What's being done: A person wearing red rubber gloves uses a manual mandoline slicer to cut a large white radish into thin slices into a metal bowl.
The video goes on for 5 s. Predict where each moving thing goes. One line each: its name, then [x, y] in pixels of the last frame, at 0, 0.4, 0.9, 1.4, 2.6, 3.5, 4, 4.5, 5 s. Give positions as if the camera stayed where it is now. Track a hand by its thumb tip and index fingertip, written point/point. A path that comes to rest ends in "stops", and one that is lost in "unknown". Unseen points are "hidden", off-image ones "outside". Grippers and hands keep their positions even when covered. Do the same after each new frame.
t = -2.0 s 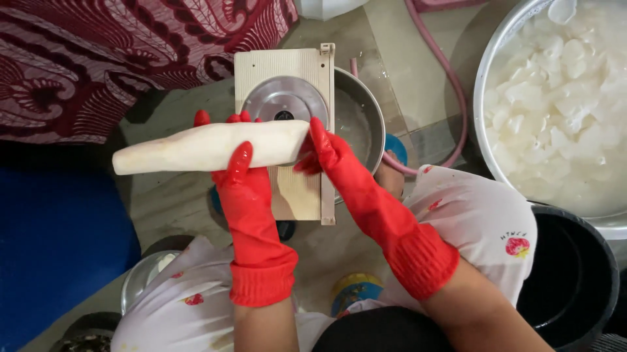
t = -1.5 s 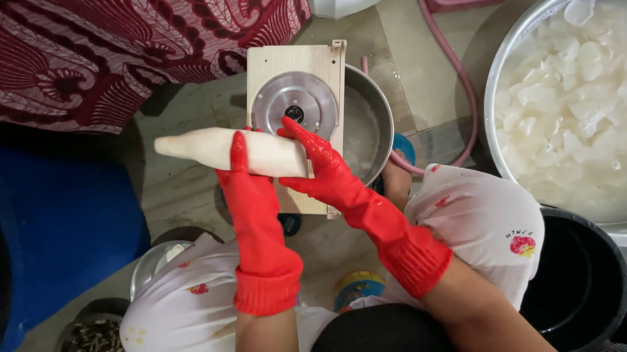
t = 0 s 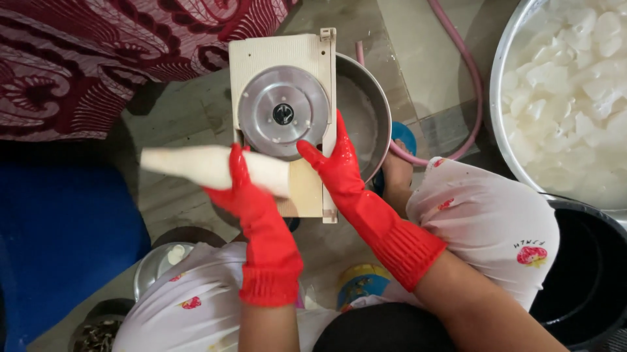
peeled white radish: [218, 168] [213, 116] [208, 108] [210, 116] [208, 123] [204, 118] [208, 157] [228, 195] [228, 140]
left hand: [238, 150]/[209, 159] [234, 92]/[201, 107] [224, 91]/[200, 102] [230, 94]/[202, 106] [230, 100]/[199, 115] [199, 111]/[197, 91] [215, 142]/[196, 138] [251, 182]/[200, 178] [254, 121]/[199, 122]
right hand: [293, 138]/[334, 105] [294, 138]/[334, 105] [294, 139]/[333, 107] [293, 139]/[333, 105] [295, 141]/[335, 110] [311, 123]/[287, 130] [263, 183]/[264, 125] [292, 136]/[333, 105] [293, 139]/[332, 105]

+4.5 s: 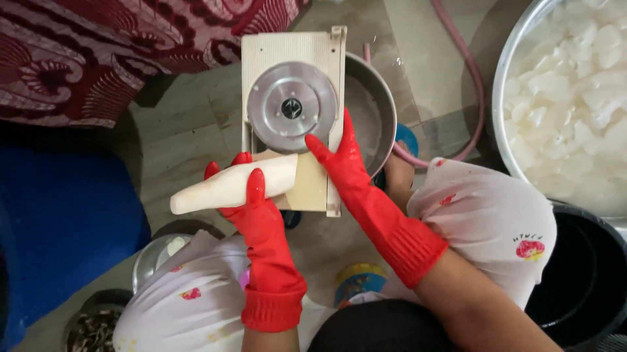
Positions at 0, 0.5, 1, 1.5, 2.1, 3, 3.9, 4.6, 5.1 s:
peeled white radish: [236, 185] [240, 131] [242, 135] [242, 132] [241, 154] [242, 136] [244, 162] [242, 142] [235, 124]
left hand: [259, 174]/[210, 168] [266, 114]/[213, 113] [272, 118]/[219, 119] [269, 112]/[227, 110] [268, 133]/[235, 126] [265, 118]/[218, 120] [270, 142]/[231, 136] [269, 117]/[225, 120] [255, 106]/[212, 108]

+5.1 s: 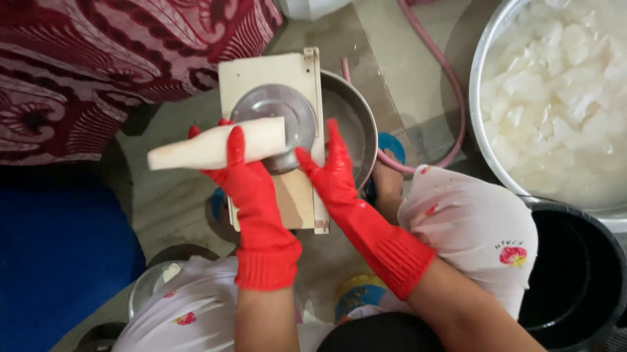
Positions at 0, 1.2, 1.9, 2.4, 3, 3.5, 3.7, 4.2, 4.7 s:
peeled white radish: [218, 146] [221, 182] [218, 147] [222, 135] [217, 166] [215, 156] [217, 183] stops
left hand: [237, 127]/[195, 131] [240, 169]/[192, 170] [232, 131]/[185, 142] [240, 114]/[194, 127] [240, 140]/[193, 147] [232, 140]/[186, 147] [238, 168]/[197, 169] [242, 172]/[198, 174] [243, 169]/[199, 169]

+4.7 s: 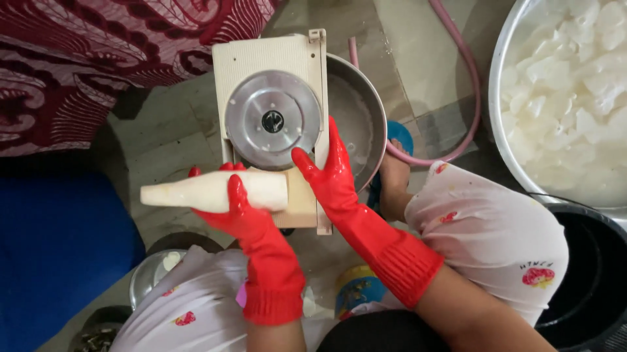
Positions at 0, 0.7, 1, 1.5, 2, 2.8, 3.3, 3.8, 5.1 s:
peeled white radish: [216, 192] [211, 164] [209, 180] [223, 206] [233, 139] [253, 201] [238, 204] [234, 216] [239, 190]
left hand: [241, 175]/[195, 174] [187, 173]/[181, 124] [202, 175]/[180, 146] [244, 189]/[196, 185] [253, 117]/[197, 124] [290, 188]/[234, 181] [273, 188]/[217, 187] [270, 196]/[215, 194] [274, 168]/[223, 171]
right hand: [290, 149]/[329, 114] [274, 158]/[265, 143] [258, 211]/[253, 154] [289, 156]/[329, 122] [287, 154]/[321, 127] [287, 155]/[323, 126] [288, 155]/[323, 126] [288, 152]/[323, 123] [292, 152]/[324, 123]

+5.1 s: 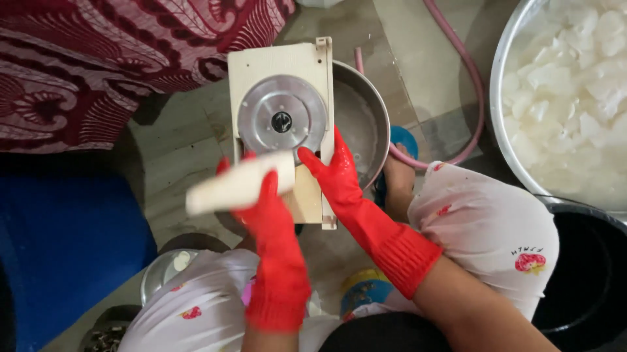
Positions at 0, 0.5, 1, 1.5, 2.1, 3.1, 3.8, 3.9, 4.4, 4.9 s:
peeled white radish: [242, 184] [242, 182] [242, 182] [242, 188] [241, 205] [238, 199] [243, 136] [238, 166] [245, 164] [228, 138]
left hand: [275, 162]/[226, 166] [278, 162]/[227, 160] [277, 169]/[223, 162] [276, 161]/[230, 164] [279, 190]/[225, 186] [272, 185]/[218, 181] [277, 119]/[226, 118] [270, 138]/[227, 154] [279, 140]/[239, 150] [251, 120]/[218, 123]
right hand: [293, 146]/[325, 118] [294, 147]/[326, 119] [294, 147]/[324, 120] [292, 147]/[323, 121] [290, 146]/[323, 118] [291, 141]/[323, 115] [291, 145]/[323, 119] [292, 146]/[323, 119] [295, 143]/[326, 116] [304, 142]/[336, 112]

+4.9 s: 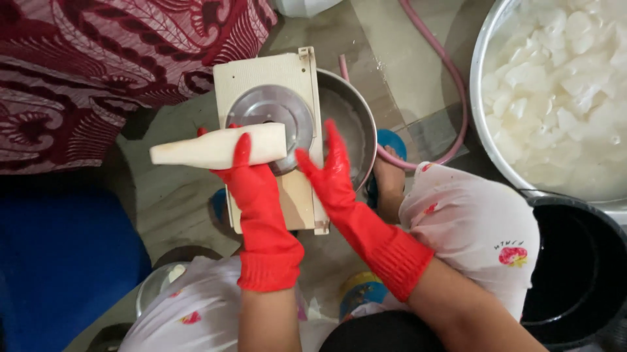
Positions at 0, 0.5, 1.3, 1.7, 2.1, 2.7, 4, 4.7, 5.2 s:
peeled white radish: [220, 148] [205, 168] [227, 184] [226, 190] [225, 162] [224, 190] [225, 155] [224, 191] [225, 185]
left hand: [243, 130]/[210, 133] [203, 170]/[184, 136] [252, 179]/[188, 176] [248, 168]/[191, 181] [239, 128]/[186, 156] [239, 173]/[192, 187] [238, 121]/[188, 152] [241, 174]/[191, 184] [237, 167]/[192, 180]
right hand: [295, 150]/[327, 120] [264, 167]/[260, 134] [288, 149]/[324, 121] [288, 150]/[325, 120] [290, 151]/[324, 119] [289, 149]/[323, 118] [292, 152]/[323, 121] [290, 148]/[325, 116] [292, 144]/[328, 112]

